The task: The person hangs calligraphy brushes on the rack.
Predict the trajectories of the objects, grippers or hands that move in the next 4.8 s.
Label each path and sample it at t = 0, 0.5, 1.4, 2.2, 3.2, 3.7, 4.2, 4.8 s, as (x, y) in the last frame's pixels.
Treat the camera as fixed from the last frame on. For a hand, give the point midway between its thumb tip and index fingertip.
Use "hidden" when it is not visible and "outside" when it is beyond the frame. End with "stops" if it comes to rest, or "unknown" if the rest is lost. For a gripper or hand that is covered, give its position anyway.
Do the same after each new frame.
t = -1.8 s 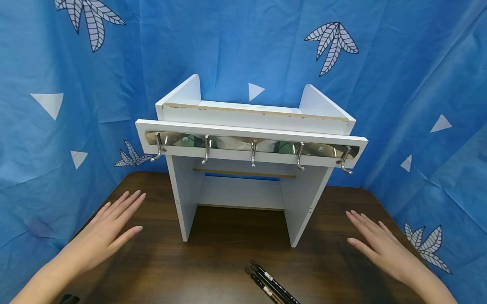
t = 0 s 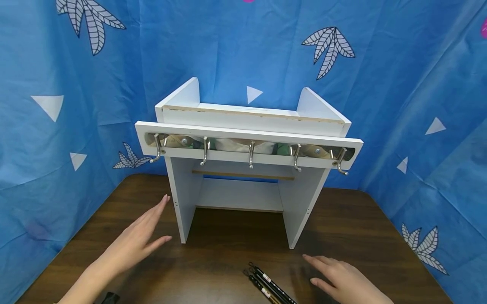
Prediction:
black calligraphy brush with white label and lettering: (285, 294) (285, 294) (285, 294) (285, 294) (288, 293) (285, 292) (286, 283) (280, 272)
left hand: (167, 219) (172, 219) (177, 213) (173, 214) stops
right hand: (308, 273) (299, 285) (292, 296) (290, 303) outside (285, 303) (287, 291) (280, 276)

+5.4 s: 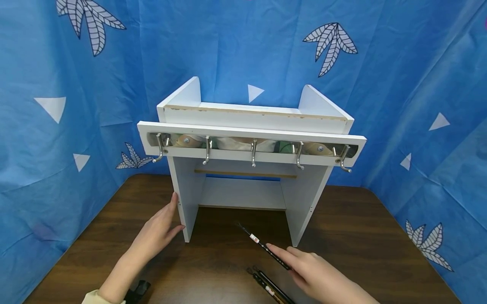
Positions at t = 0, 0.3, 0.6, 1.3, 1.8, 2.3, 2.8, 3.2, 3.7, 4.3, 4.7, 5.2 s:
black calligraphy brush with white label and lettering: (279, 260) (277, 257) (270, 256) (262, 248) (261, 240) (256, 233) (252, 227) (250, 226) (249, 225) (246, 223) (244, 223) (240, 222)
right hand: (279, 262) (277, 259) (270, 257) (261, 249) (260, 239) (255, 231) (250, 225) (248, 224) (246, 222) (243, 220) (241, 219) (236, 218)

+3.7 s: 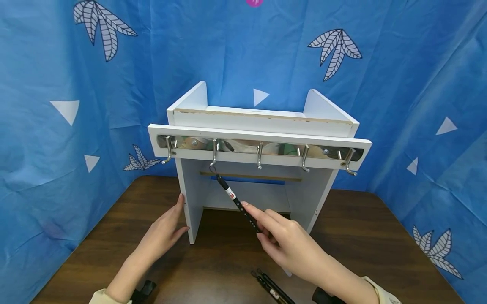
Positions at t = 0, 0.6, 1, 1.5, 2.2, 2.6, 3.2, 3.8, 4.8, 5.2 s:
black calligraphy brush with white label and lettering: (254, 225) (252, 223) (250, 223) (245, 222) (240, 222) (237, 219) (233, 220) (228, 221) (218, 216) (214, 210)
right hand: (252, 222) (248, 220) (246, 220) (242, 219) (236, 219) (234, 216) (230, 218) (225, 219) stops

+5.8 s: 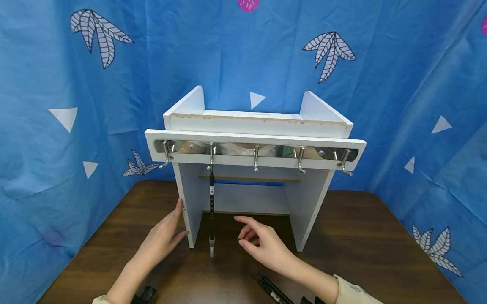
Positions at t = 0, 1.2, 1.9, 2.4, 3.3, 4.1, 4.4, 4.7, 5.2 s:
plain black calligraphy brush: (285, 298) (285, 298) (285, 298) (286, 300) (288, 298) (287, 296) (288, 296) (289, 297) (296, 285)
right hand: (234, 232) (267, 271) (275, 287) (274, 292) (278, 298) (278, 298) (277, 298) (280, 296) (284, 280)

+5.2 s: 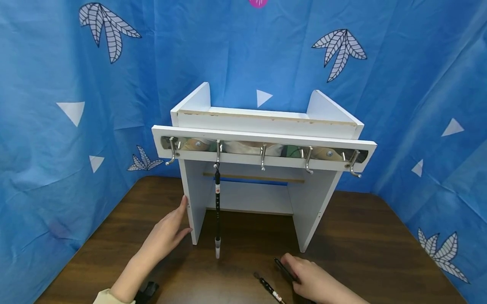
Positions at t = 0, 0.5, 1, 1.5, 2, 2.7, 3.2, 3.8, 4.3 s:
plain black calligraphy brush: (300, 286) (297, 267) (292, 267) (291, 265) (290, 261) (289, 259) (287, 255) (285, 252) (283, 249)
right hand: (287, 279) (282, 250) (276, 247) (275, 245) (275, 243) (274, 236) (271, 232) (271, 229) (271, 225)

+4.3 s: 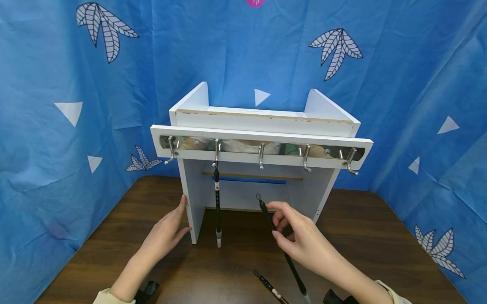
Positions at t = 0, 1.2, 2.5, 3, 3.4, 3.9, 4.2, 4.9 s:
plain black calligraphy brush: (282, 247) (278, 237) (273, 228) (271, 228) (270, 229) (269, 229) stops
right hand: (269, 223) (269, 209) (267, 198) stops

